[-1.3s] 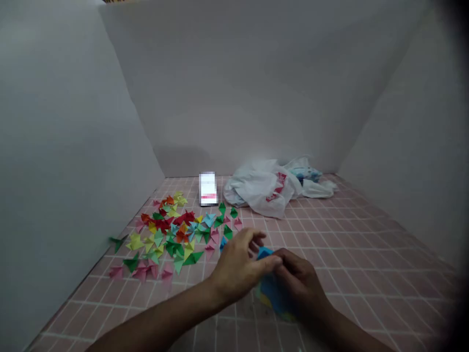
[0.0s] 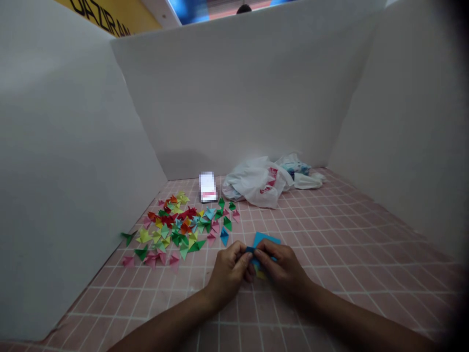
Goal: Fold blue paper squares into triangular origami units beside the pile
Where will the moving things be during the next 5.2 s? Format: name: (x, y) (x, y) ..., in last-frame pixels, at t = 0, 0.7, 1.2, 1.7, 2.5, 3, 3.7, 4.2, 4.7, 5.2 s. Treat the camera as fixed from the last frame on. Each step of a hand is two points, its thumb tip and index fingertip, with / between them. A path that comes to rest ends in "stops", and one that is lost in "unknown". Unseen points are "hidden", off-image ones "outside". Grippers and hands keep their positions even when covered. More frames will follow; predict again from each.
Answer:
left hand: (253, 252)/(251, 261) (249, 250)/(242, 260) (249, 248)/(244, 259) (250, 250)/(242, 244) (253, 253)/(247, 255) stops
right hand: (255, 250)/(260, 263) (254, 248)/(260, 265) (256, 245)/(261, 258) (253, 250)/(257, 252) (256, 250)/(256, 247) (253, 253)/(254, 251) stops

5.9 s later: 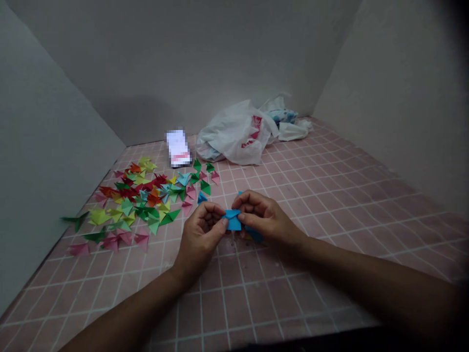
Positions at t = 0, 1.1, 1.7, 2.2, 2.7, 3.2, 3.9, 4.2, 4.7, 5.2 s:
left hand: (230, 219)/(223, 216) (234, 221)/(229, 214) (228, 221)/(226, 220) (233, 218)/(224, 216) (228, 218)/(219, 214) (227, 217)/(218, 214) (226, 217)/(218, 214) (231, 221)/(222, 215) (226, 211)/(226, 220) (236, 218)/(230, 230)
right hand: (235, 219)/(235, 210) (237, 216)/(239, 213) (237, 216)/(238, 215) (237, 217)/(240, 217) (239, 209)/(237, 208) (237, 209)/(239, 216) (236, 215)/(238, 218) (230, 218)/(241, 225) (232, 214)/(241, 223) (229, 218)/(239, 227)

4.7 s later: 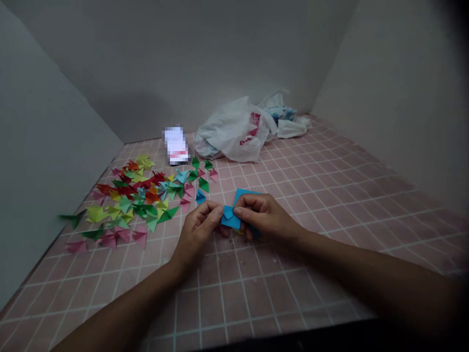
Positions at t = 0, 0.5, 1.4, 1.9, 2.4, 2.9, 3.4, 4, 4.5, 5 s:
small folded blue paper: (231, 218) (233, 223) (234, 207) (231, 209) stops
left hand: (224, 208)/(224, 216) (233, 215)/(228, 226) (232, 216)/(233, 218) (224, 212)/(224, 216) (224, 211)/(220, 215) (223, 207)/(214, 200) (232, 213)/(224, 212) (228, 212)/(221, 212) (227, 212)/(221, 215) (225, 210)/(216, 209)

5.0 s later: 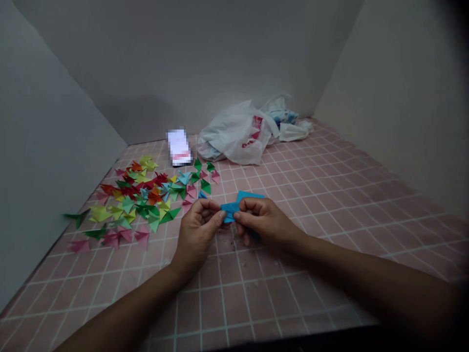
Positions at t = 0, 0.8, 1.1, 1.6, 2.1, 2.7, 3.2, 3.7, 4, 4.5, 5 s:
left hand: (228, 212)/(218, 210) (230, 213)/(219, 209) (228, 212)/(221, 205) (229, 213)/(222, 207) (228, 213)/(223, 215) (231, 217)/(225, 219) (231, 217)/(225, 218) (231, 217)/(225, 218) (230, 217)/(225, 218) (224, 213)/(219, 216) (222, 213)/(218, 217)
right hand: (228, 217)/(241, 221) (229, 215)/(240, 222) (229, 216)/(241, 221) (231, 212)/(241, 220) (230, 215)/(241, 222) (230, 214)/(236, 219) (232, 215)/(233, 211) (232, 216)/(233, 213) (231, 217)/(232, 213) (228, 216)/(237, 223) (225, 218)/(237, 223)

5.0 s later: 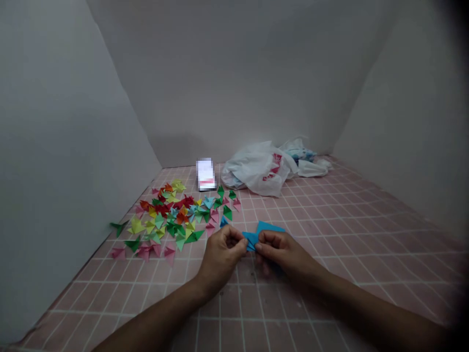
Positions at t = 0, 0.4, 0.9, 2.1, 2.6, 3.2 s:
left hand: (247, 240)/(242, 244) (248, 240)/(244, 244) (252, 240)/(246, 238) (247, 241)/(245, 242) (251, 238)/(243, 237) (251, 237)/(242, 230)

